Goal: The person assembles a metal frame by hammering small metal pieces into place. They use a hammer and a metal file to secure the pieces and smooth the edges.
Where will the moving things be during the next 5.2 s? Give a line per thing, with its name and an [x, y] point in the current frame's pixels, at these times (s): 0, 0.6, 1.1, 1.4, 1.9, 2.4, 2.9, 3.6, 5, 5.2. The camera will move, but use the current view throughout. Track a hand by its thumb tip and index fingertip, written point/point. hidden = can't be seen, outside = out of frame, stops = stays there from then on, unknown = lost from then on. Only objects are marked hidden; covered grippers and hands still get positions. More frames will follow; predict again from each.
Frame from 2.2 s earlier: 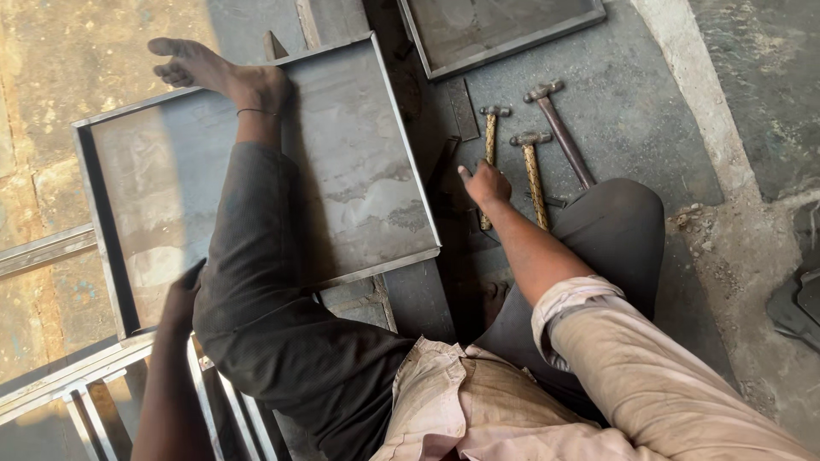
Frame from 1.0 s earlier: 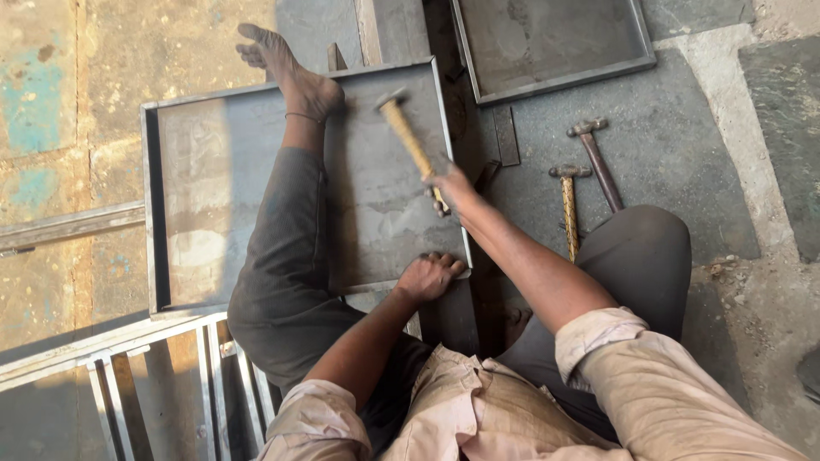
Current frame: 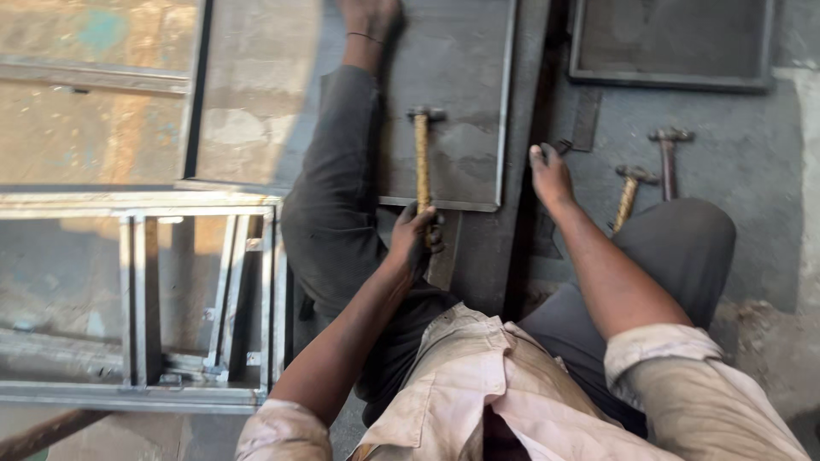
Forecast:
large rectangular sheet-metal tray: [348, 83] [348, 83] [348, 83] [348, 83] [348, 83] [348, 83] [348, 83] [348, 83] [370, 99] [363, 110]
small yellow-handled hammer: [423, 173] [399, 223] [446, 202] [455, 171] [448, 151] [477, 105] [506, 83] [416, 226] [609, 127] [609, 127]
left hand: [439, 215]/[439, 215] [437, 253]/[425, 241] [458, 226]/[441, 211] [465, 200]/[450, 187] [474, 158]/[458, 149] [496, 118]/[478, 115] [499, 113]/[498, 110] [444, 276]/[441, 280] [455, 230]/[455, 228] [455, 244]/[452, 234]
right hand: [536, 158]/[543, 156] [512, 156]/[516, 144] [518, 162]/[520, 152] [495, 174]/[518, 157] [475, 199]/[502, 171] [477, 200]/[500, 174] [483, 193]/[506, 170] [532, 182]/[519, 174] [484, 223]/[501, 201] [484, 229]/[502, 202]

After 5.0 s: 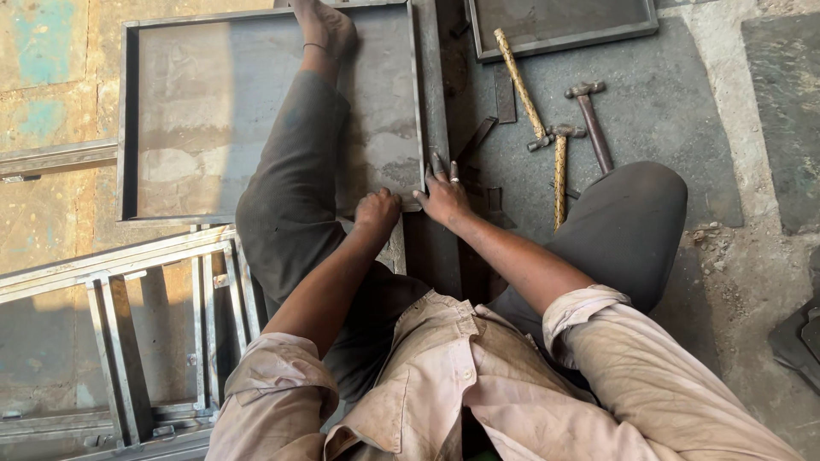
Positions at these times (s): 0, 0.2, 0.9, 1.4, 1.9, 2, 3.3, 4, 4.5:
larger yellow-handled hammer: [560, 182] [560, 182] [560, 182] [560, 182] [560, 182] [560, 182] [560, 182] [567, 189] [710, 62]
flat rectangular metal plate: [505, 93] [505, 93] [493, 63] [434, 24] outside outside stops
left hand: [389, 212]/[389, 211] [393, 225]/[388, 217] [394, 125]/[385, 100] [392, 139]/[385, 115] [391, 141]/[385, 114] [391, 139]/[385, 113] [394, 120]/[384, 99] [443, 134]/[441, 118] [495, 182]/[494, 177]
right hand: [412, 198]/[424, 175] [412, 203]/[423, 175] [482, 95]/[502, 82] [438, 55]/[442, 58] [421, 50]/[428, 48] [452, 56]/[451, 46] [475, 147]/[475, 134] [547, 176]/[565, 162] [615, 71]/[617, 78]

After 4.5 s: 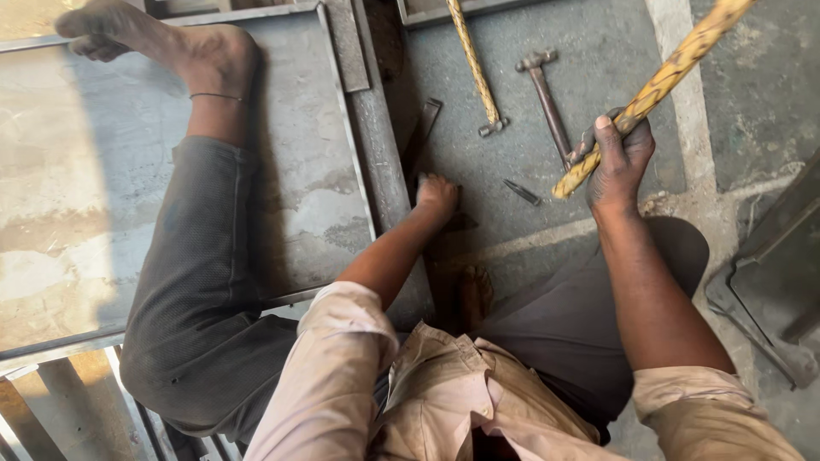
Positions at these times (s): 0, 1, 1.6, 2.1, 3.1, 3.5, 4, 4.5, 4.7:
larger yellow-handled hammer: [666, 77] [477, 393] [396, 268] outside outside outside [377, 18] [301, 161] outside
short wide-bladed steel chisel: [423, 183] [332, 101] [361, 62] [344, 11] [333, 1] outside [350, 18] [349, 83] [339, 75]
left hand: [446, 208]/[444, 199] [340, 91]/[323, 90] [368, 59]/[361, 56] [354, 20]/[344, 15] [346, 3]/outside [340, 0]/outside [362, 31]/[351, 30] [361, 78]/[348, 80] [359, 88]/[350, 87]
right hand: [588, 133]/[590, 141] [453, 267]/[452, 270] [450, 239]/[456, 229] [457, 79]/[458, 10] [385, 18]/outside outside [431, 52]/outside [434, 108]/[402, 75] [466, 61]/[446, 13]

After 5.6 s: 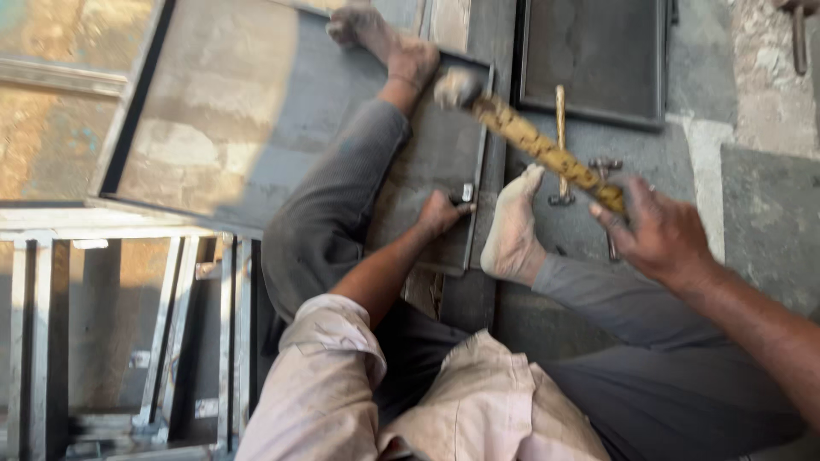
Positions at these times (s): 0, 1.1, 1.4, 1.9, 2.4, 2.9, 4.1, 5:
larger yellow-handled hammer: [541, 147] [611, 219] [547, 203] [606, 257] [472, 132] [438, 69] [505, 91] [566, 57]
flat metal bar with hooked ends: hidden hidden hidden [474, 175] [474, 175] [474, 175] hidden [468, 154]
short wide-bladed steel chisel: [464, 196] [451, 230] [446, 227] [448, 196] hidden hidden hidden hidden
left hand: [475, 202]/[465, 195] [461, 241]/[459, 229] [461, 236]/[456, 226] [452, 211]/[442, 206] [439, 258]/[438, 242] [438, 250]/[450, 223] [407, 205]/[402, 179] [393, 141]/[377, 114]
right hand: [601, 209]/[619, 191] [585, 249]/[600, 222] [571, 263]/[589, 248] [462, 281]/[468, 281] [406, 199]/[412, 176] [399, 129]/[401, 127] [475, 161]/[487, 155] [455, 178]/[465, 176]

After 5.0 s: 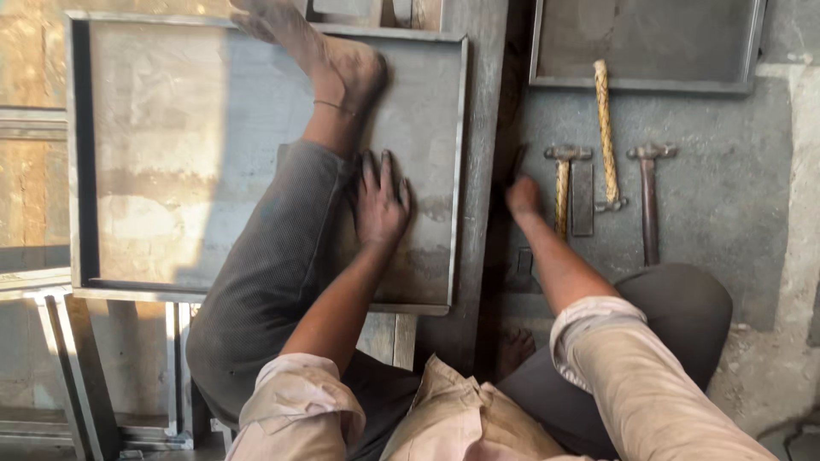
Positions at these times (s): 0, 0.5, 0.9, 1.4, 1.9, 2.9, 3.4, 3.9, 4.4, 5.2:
flat metal bar with hooked ends: [515, 170] [503, 106] [525, 80] [522, 78] [541, 86] [529, 131] [520, 165] [526, 176] [521, 213] [520, 227]
right hand: [501, 196]/[514, 190] [471, 89]/[492, 93] [492, 62]/[508, 69] [485, 64]/[508, 86] [489, 75]/[510, 90] [479, 122]/[500, 133] [478, 151]/[499, 162] [475, 170]/[499, 180] [478, 191]/[502, 197] [477, 217]/[503, 221]

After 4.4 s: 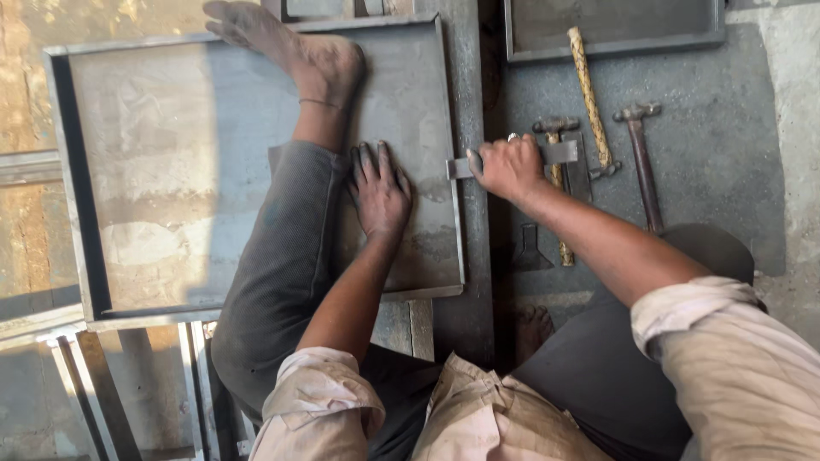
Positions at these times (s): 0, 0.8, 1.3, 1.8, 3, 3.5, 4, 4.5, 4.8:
large rectangular sheet-metal tray: [259, 170] [259, 170] [259, 170] [259, 170] [259, 170] [259, 170] [315, 150] [335, 120] [327, 123]
flat metal bar with hooked ends: [512, 160] [512, 175] [515, 189] [510, 203] [516, 259] [495, 222] [545, 188] [504, 168] [516, 177]
left hand: [396, 162]/[375, 132] [394, 159]/[373, 130] [398, 159]/[379, 128] [398, 156]/[378, 127] [395, 151]/[377, 123] [434, 176]/[421, 164] [439, 240]/[420, 226] [434, 219]/[426, 217] [431, 218]/[421, 216]
right hand: [466, 146]/[491, 149] [469, 173]/[495, 175] [469, 191]/[495, 190] [474, 213]/[502, 211] [470, 239]/[496, 231] [496, 218]/[497, 232] [543, 169]/[537, 185] [463, 177]/[486, 170] [475, 190]/[498, 178]

